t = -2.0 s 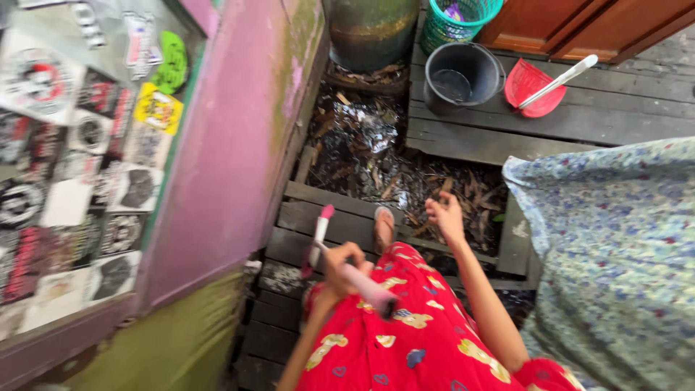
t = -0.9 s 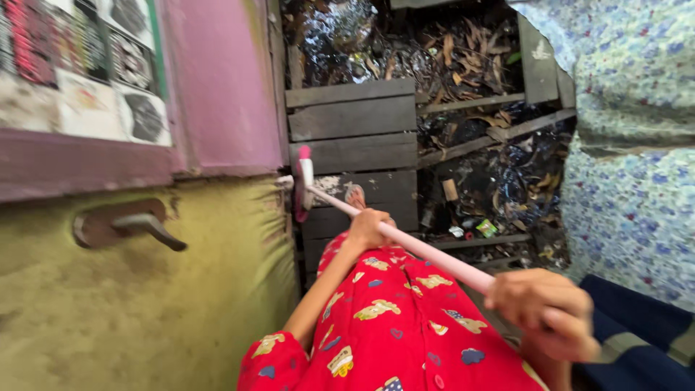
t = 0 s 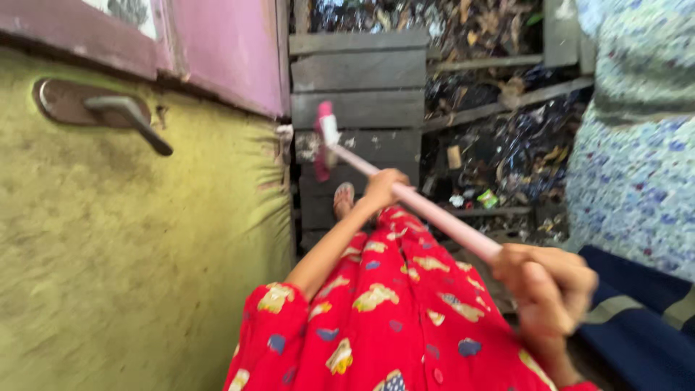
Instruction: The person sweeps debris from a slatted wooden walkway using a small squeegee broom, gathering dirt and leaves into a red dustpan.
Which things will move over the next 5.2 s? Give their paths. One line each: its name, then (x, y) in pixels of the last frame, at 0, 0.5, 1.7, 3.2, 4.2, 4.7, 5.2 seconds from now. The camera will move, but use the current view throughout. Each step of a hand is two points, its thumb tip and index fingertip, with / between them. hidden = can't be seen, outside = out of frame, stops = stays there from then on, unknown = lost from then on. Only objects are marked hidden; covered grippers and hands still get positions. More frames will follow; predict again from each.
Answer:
pink long-handled broom: (408, 195) (452, 224) (444, 225) (403, 235) (421, 241) (463, 237) (444, 233)
left hand: (413, 191)/(406, 187) (468, 227)/(450, 212) (460, 218)/(445, 204) (394, 234)/(388, 226) (408, 236)/(405, 229) (456, 223)/(448, 218) (435, 228)/(431, 215)
right hand: (536, 266)/(531, 289) (453, 334)/(461, 332) (411, 371)/(432, 366) (555, 337)/(555, 360) (598, 354)/(577, 354) (597, 335)/(575, 366) outside

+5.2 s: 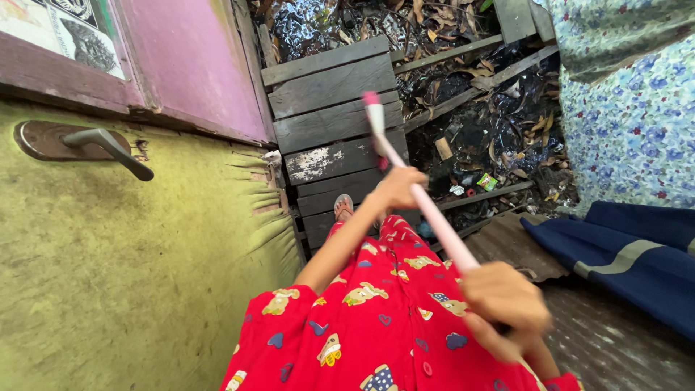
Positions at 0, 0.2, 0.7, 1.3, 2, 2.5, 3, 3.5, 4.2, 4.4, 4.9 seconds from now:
pink long-handled broom: (421, 198) (379, 198) (382, 183) (437, 184) (374, 191) (429, 192) (369, 206) (407, 200) (359, 198) (369, 196) (376, 188)
left hand: (423, 204)/(417, 193) (382, 199)/(371, 194) (385, 172)/(376, 176) (446, 179)/(440, 176) (375, 186)/(369, 184) (439, 183)/(433, 179) (369, 206)/(366, 203) (413, 197)/(406, 193) (364, 194)/(359, 193) (372, 194)/(370, 190) (371, 191)/(370, 188)
right hand: (469, 319)/(496, 327) (458, 297)/(480, 299) (470, 268)/(495, 278) (410, 305)/(447, 314) (451, 273)/(486, 283) (409, 311)/(442, 315) (456, 292)/(491, 298) (429, 305)/(464, 325) (422, 291)/(456, 294) (458, 294)/(485, 299) (489, 268)/(499, 280)

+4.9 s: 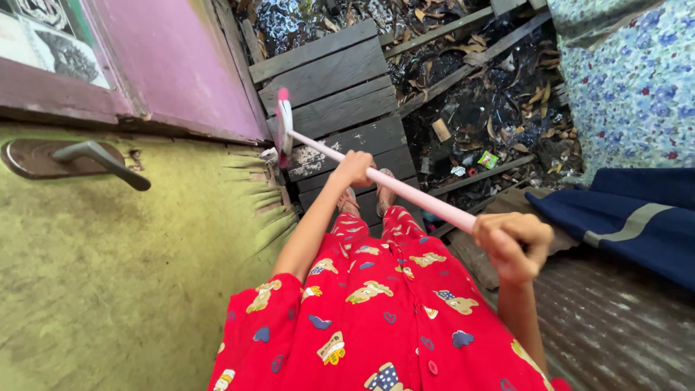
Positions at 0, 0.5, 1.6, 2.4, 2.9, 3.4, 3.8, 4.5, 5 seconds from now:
pink long-handled broom: (379, 177) (433, 169) (419, 183) (359, 195) (425, 177) (408, 193) (361, 185) (426, 188) (361, 192)
left hand: (374, 181)/(373, 177) (443, 167)/(436, 163) (425, 181)/(420, 177) (360, 197)/(355, 194) (432, 176)/(426, 171) (412, 193)/(408, 187) (363, 185)/(360, 182) (428, 185)/(427, 179) (359, 190)/(357, 189)
right hand: (504, 248)/(514, 260) (414, 297)/(453, 300) (426, 306)/(466, 306) (450, 252)/(478, 262) (451, 277)/(489, 289) (475, 318)/(510, 320) (450, 240)/(481, 254) (422, 315)/(463, 322) (451, 258)/(483, 270)

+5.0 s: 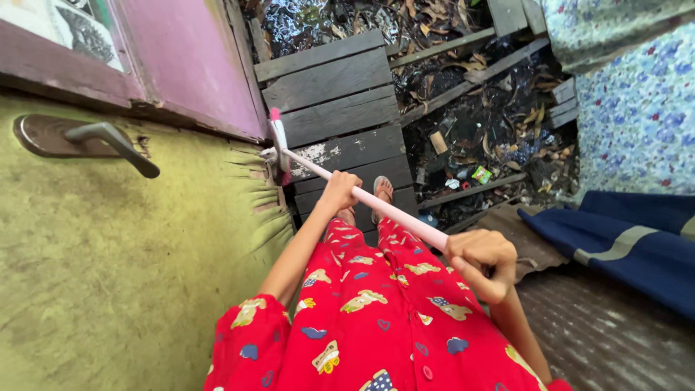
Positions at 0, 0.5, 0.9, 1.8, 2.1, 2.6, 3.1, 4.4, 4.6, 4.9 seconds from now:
pink long-handled broom: (365, 197) (434, 186) (484, 204) (468, 142) (431, 139) (391, 187) (362, 198) (393, 137) (382, 143) (347, 130)
left hand: (359, 196)/(357, 195) (443, 180)/(440, 176) (470, 211)/(474, 201) (436, 174)/(444, 172) (399, 166)/(411, 167) (358, 193)/(366, 192) (341, 194)/(348, 196) (366, 147)/(372, 148) (356, 154)/(360, 156) (312, 151)/(319, 151)
right hand: (460, 265)/(491, 278) (419, 296)/(456, 307) (563, 321)/(583, 330) (599, 169)/(579, 182) (474, 170)/(453, 170) (381, 267)/(383, 241) (289, 294)/(301, 264) (342, 57)/(334, 54) (319, 49)/(304, 44) (395, 0)/(364, 15)

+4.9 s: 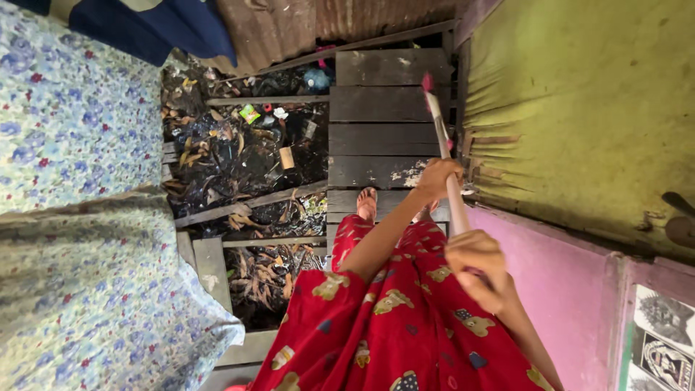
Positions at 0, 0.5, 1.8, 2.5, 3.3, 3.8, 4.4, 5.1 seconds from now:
pink long-handled broom: (454, 191) (422, 176) (448, 198) (425, 188) (436, 195) (411, 173) (422, 179) (503, 130)
left hand: (462, 182)/(455, 180) (417, 174)/(410, 168) (456, 182)/(444, 186) (423, 182)/(421, 179) (435, 196)/(432, 192) (413, 170)/(402, 172) (423, 172)/(420, 173) (481, 141)/(475, 136)
right hand: (463, 282)/(472, 278) (565, 259)/(545, 260) (490, 304)/(488, 309) (540, 281)/(529, 282) (493, 297)/(496, 300) (519, 287)/(525, 290) (468, 277)/(483, 267) (648, 228)/(662, 229)

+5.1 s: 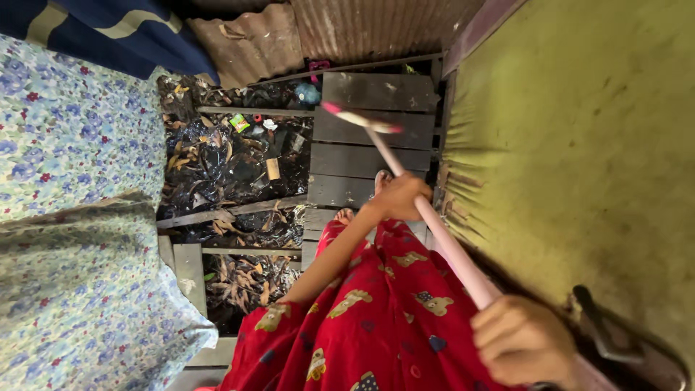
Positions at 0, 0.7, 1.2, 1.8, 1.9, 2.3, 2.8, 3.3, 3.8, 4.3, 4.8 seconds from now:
pink long-handled broom: (427, 212) (368, 165) (449, 179) (340, 158) (364, 157) (431, 180) (346, 178) (337, 177) (449, 187) (391, 182) (400, 185)
left hand: (424, 205)/(419, 200) (369, 167)/(367, 166) (447, 187)/(445, 184) (349, 167)/(346, 165) (369, 168)/(367, 162) (438, 191)/(436, 189) (353, 184)/(351, 185) (340, 179)/(333, 182) (449, 187)/(444, 189) (380, 187)/(386, 181) (393, 194)/(392, 187)
right hand: (507, 357)/(521, 359) (406, 255)/(417, 242) (480, 296)/(503, 285) (397, 220)/(404, 218) (436, 222)/(436, 224) (458, 258)/(478, 254) (359, 254)/(375, 248) (407, 233)/(408, 234) (488, 316)/(514, 311) (437, 261)/(455, 260) (522, 279)/(527, 281)

